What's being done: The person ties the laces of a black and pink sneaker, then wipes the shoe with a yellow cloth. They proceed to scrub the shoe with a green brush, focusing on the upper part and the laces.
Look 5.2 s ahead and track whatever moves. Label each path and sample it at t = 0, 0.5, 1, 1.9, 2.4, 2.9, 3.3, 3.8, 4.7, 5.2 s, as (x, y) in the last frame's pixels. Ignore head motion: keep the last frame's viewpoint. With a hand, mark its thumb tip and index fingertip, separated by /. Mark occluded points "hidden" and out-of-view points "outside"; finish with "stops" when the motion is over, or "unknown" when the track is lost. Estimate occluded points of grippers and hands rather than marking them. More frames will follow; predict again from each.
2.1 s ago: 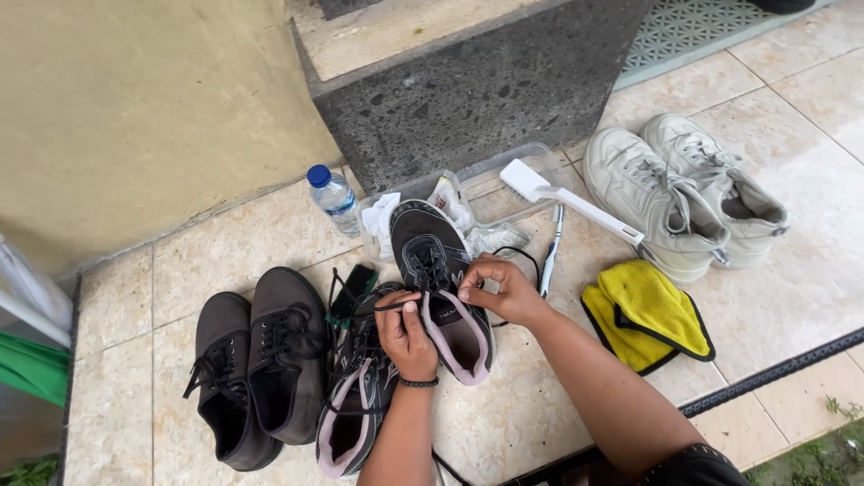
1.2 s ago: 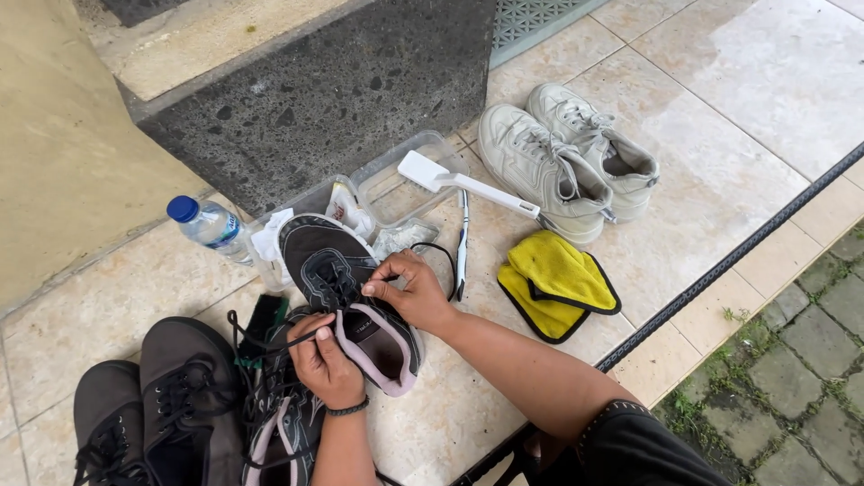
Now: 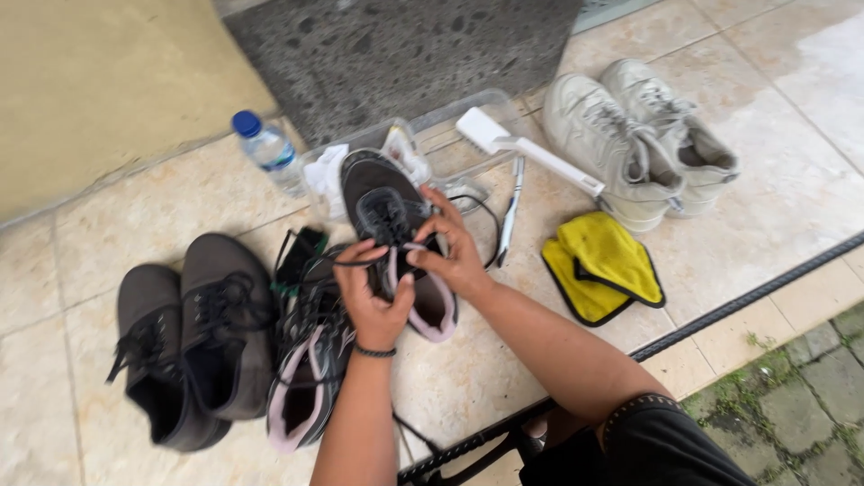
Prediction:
black and pink sneaker: (396, 240) (393, 239) (394, 239) (392, 239) (396, 236) (404, 232) (424, 225) (423, 238) (398, 235) (409, 248)
black shoelace: (391, 232) (389, 230) (393, 231) (386, 231) (386, 232) (397, 232) (423, 224) (420, 231) (387, 219) (393, 231)
left hand: (408, 272)/(384, 252) (391, 269)/(367, 266) (398, 269)/(384, 262) (368, 267)/(371, 253) (332, 287)/(337, 265) (393, 305)/(403, 286) (438, 322)/(455, 303) (360, 313)/(374, 285) (384, 297)/(357, 278) (356, 296)/(364, 260)
right hand: (407, 257)/(418, 240) (444, 221)/(452, 234) (452, 210)/(461, 224) (416, 272)/(418, 237) (427, 255)/(421, 237) (439, 247)/(431, 229) (463, 236)/(440, 219) (458, 242)/(438, 225) (448, 220)/(454, 207) (441, 241)/(456, 174)

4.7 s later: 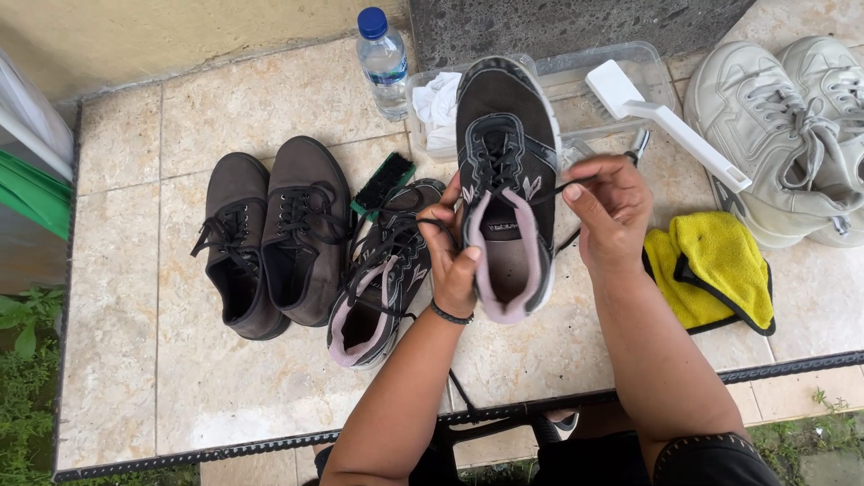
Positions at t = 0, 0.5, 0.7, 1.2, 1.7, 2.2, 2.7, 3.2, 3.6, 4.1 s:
black and pink sneaker: (505, 185) (520, 201) (520, 200) (490, 174) (497, 171) (494, 167) (495, 164) (487, 166) stops
black shoelace: (499, 165) (508, 179) (509, 180) (487, 157) (505, 164) (510, 167) (516, 167) (506, 169) (516, 170) (505, 171)
left hand: (474, 247)/(448, 220) (445, 239)/(462, 203) (446, 242)/(462, 194) (478, 235)/(438, 216) (510, 249)/(463, 224) (523, 250)/(483, 223) (523, 249)/(491, 233) (513, 254)/(484, 243) (514, 255)/(508, 247) (512, 262)/(518, 245)
right hand: (568, 182)/(578, 169) (569, 201)/(602, 129) (571, 202)/(601, 136) (572, 187)/(575, 148) (533, 207)/(556, 172) (535, 211)/(557, 184) (537, 212)/(559, 182) (536, 211)/(556, 183) (544, 204)/(564, 182) (544, 210)/(568, 183)

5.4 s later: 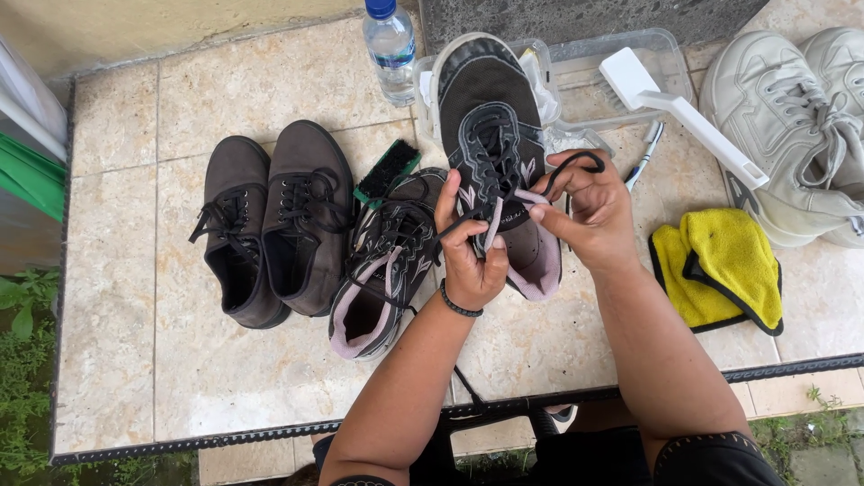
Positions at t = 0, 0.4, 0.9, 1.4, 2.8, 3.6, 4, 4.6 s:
black shoelace: (502, 162) (504, 161) (512, 163) (505, 166) (506, 160) (488, 173) stops
left hand: (496, 235)/(479, 232) (497, 233)/(482, 228) (512, 245)/(496, 237) (501, 249)/(474, 243) (496, 220)/(480, 219) (490, 203)/(495, 195) (491, 202)/(484, 204) (494, 205)/(492, 203)
right hand: (529, 212)/(554, 160) (535, 206)/(561, 160) (538, 211)/(564, 160) (542, 224)/(559, 205) (529, 213)/(546, 167) (511, 213)/(531, 176) (499, 216)/(521, 180) (512, 205)/(538, 170)

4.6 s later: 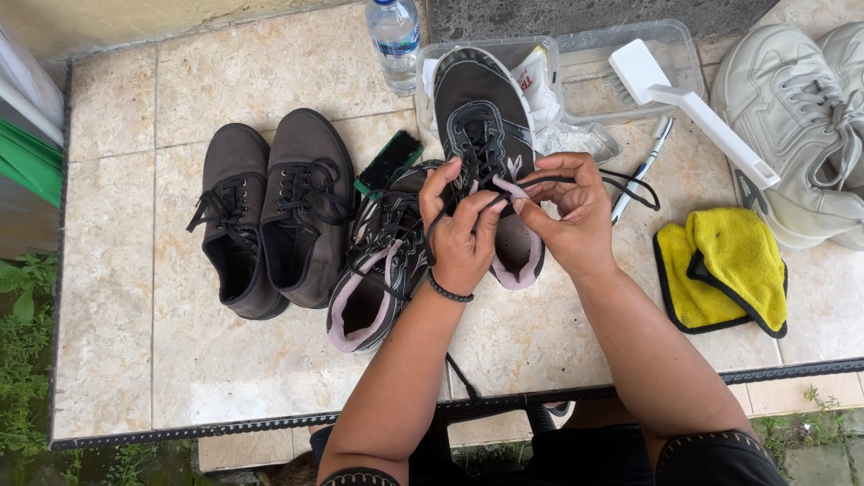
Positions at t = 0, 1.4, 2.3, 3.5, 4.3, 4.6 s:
black shoelace: (486, 167) (476, 162) (465, 189) (463, 183) (473, 176) (479, 172)
left hand: (497, 199)/(495, 197) (526, 217)/(513, 189) (393, 206)/(392, 210) (424, 204)/(420, 212) (467, 223)/(441, 166) (465, 229)/(454, 212)
right hand: (515, 200)/(543, 164) (510, 198)/(532, 165) (518, 194)/(544, 163) (521, 190)/(533, 172) (502, 203)/(520, 170) (501, 194)/(509, 170)

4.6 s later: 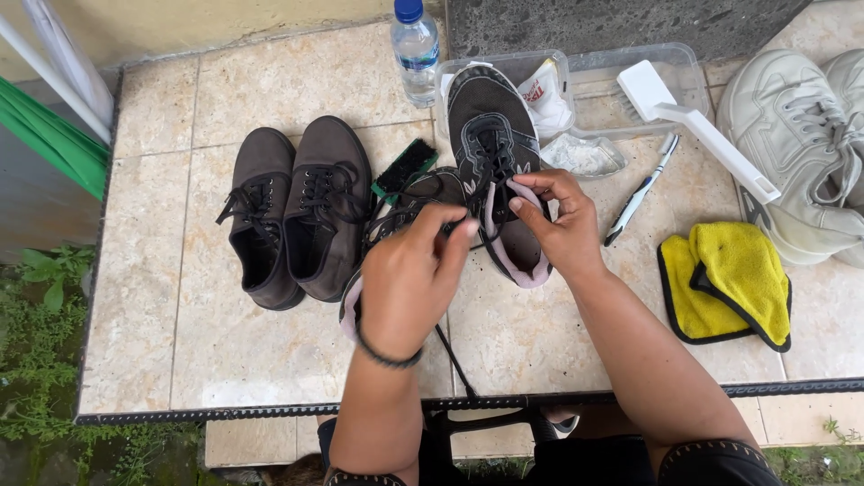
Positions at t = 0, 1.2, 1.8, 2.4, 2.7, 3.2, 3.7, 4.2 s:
black shoelace: (487, 175) (497, 169) (498, 168) (496, 166) (495, 166) (498, 164) (498, 164) (515, 169)
left hand: (472, 227)/(463, 212) (512, 187)/(510, 187) (512, 185)/(510, 186) (511, 187)/(507, 191) (517, 188)/(513, 188) (512, 186)/(521, 179) (507, 192)/(507, 177) (507, 201)/(490, 179)
right hand: (509, 200)/(518, 178) (536, 180)/(525, 172) (535, 181)/(526, 172) (527, 184)/(524, 174) (548, 174)/(525, 171) (537, 174)/(523, 167) (542, 172)/(535, 173) (634, 149)/(597, 145)

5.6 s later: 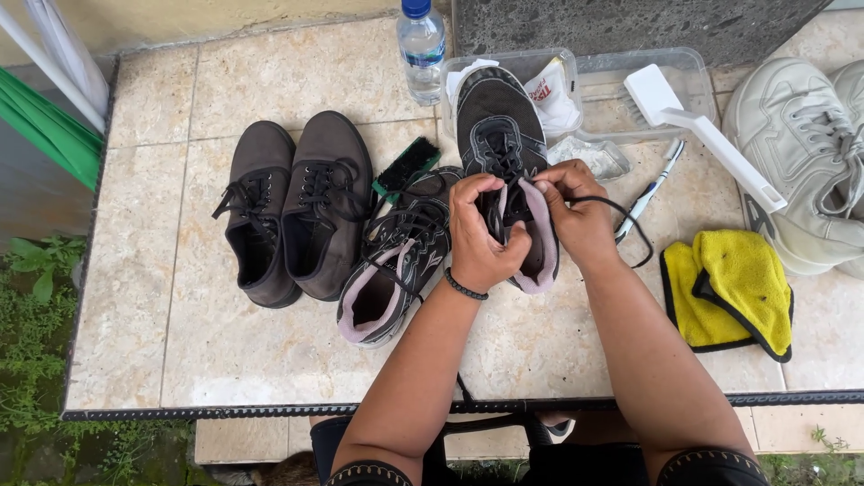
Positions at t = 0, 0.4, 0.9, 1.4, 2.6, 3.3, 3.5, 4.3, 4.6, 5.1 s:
black shoelace: (516, 171) (534, 170) (532, 174) (532, 173) (523, 171) (508, 180) (509, 171) (508, 172) (505, 172) (501, 171)
left hand: (516, 222)/(493, 183) (501, 223)/(489, 186) (501, 212)/(482, 184) (504, 215)/(486, 187) (484, 208)/(471, 177) (412, 203)/(427, 202) (418, 200)/(400, 185) (519, 207)/(522, 198) (513, 202)/(513, 197) (510, 194)/(511, 193)
right hand: (540, 181)/(536, 176) (635, 154)/(628, 157) (574, 163)/(553, 173) (541, 183)/(549, 171) (604, 189)/(599, 190) (557, 189)/(552, 200) (566, 175)/(554, 182) (526, 200)/(530, 203) (514, 208)/(533, 180) (521, 202)/(529, 191)

